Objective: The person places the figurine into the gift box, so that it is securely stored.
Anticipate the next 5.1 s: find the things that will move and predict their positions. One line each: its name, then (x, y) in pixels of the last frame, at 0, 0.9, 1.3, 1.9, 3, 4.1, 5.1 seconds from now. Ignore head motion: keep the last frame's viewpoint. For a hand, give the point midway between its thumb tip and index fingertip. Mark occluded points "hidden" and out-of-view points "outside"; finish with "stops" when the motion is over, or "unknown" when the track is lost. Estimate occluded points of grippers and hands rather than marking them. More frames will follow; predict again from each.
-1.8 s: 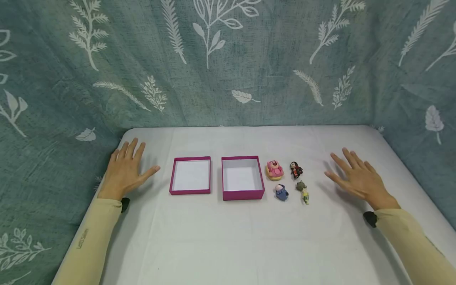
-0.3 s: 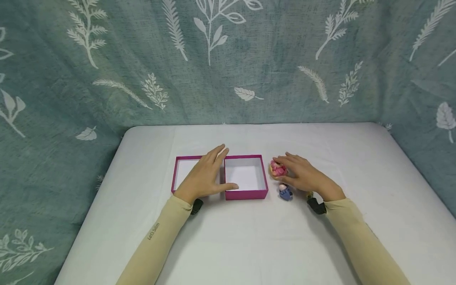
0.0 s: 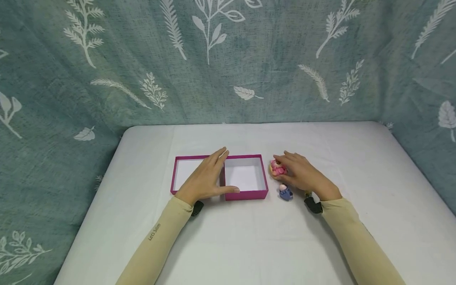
pink bear figurine: (278, 169) (278, 168) (278, 165) (268, 159) (239, 171) (236, 172) (235, 174)
right hand: (280, 167) (280, 169) (279, 165) (269, 160) (242, 171) (238, 172) (238, 174)

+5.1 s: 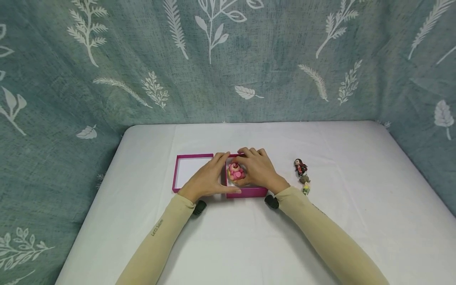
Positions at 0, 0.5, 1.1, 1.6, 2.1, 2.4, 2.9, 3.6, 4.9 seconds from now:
blue donkey figurine: (285, 189) (285, 189) (285, 189) (285, 189) (285, 189) (285, 189) (285, 189) (285, 184) (284, 180)
right hand: (238, 172) (238, 172) (237, 172) (256, 166) (283, 182) (283, 187) (286, 189) (285, 183) (284, 179)

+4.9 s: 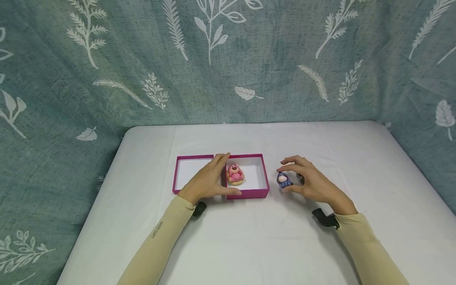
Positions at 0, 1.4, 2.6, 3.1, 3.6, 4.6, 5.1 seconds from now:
blue donkey figurine: (284, 180) (244, 180) (237, 183) (238, 185) stops
right hand: (284, 180) (246, 180) (241, 184) (241, 186) (241, 186) (241, 186) (262, 176)

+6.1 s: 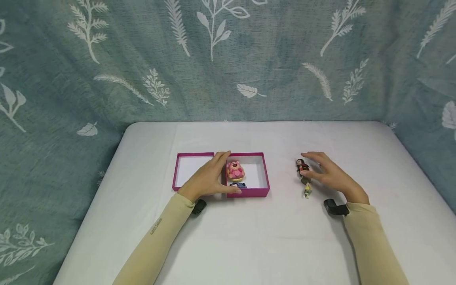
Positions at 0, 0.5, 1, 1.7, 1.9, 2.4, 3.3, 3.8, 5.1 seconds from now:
black-haired girl figurine: (302, 167) (302, 167) (305, 167) (305, 166) (306, 167) (306, 167) (305, 165) (299, 165) (254, 167)
right hand: (304, 163) (302, 164) (305, 166) (307, 164) (307, 164) (307, 166) (306, 165) (299, 166) (256, 168)

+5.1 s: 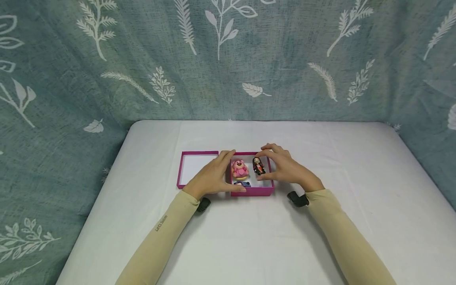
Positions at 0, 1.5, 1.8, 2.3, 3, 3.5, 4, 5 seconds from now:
right hand: (260, 167) (259, 171) (259, 172) (258, 171) (260, 171) (260, 171) (277, 164) (310, 183)

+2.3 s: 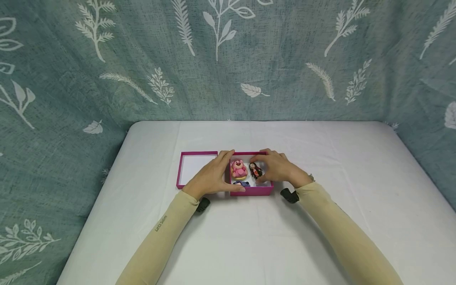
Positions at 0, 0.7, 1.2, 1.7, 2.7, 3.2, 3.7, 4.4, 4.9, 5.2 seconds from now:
gray and yellow figurine: (310, 185) (310, 185) (310, 185) (310, 185) (310, 185) (311, 183) (312, 181) (307, 180) (288, 170) (269, 166)
right hand: (257, 171) (259, 171) (259, 171) (276, 164) (309, 182) (311, 181) (312, 181) (307, 180) (290, 171) (272, 168)

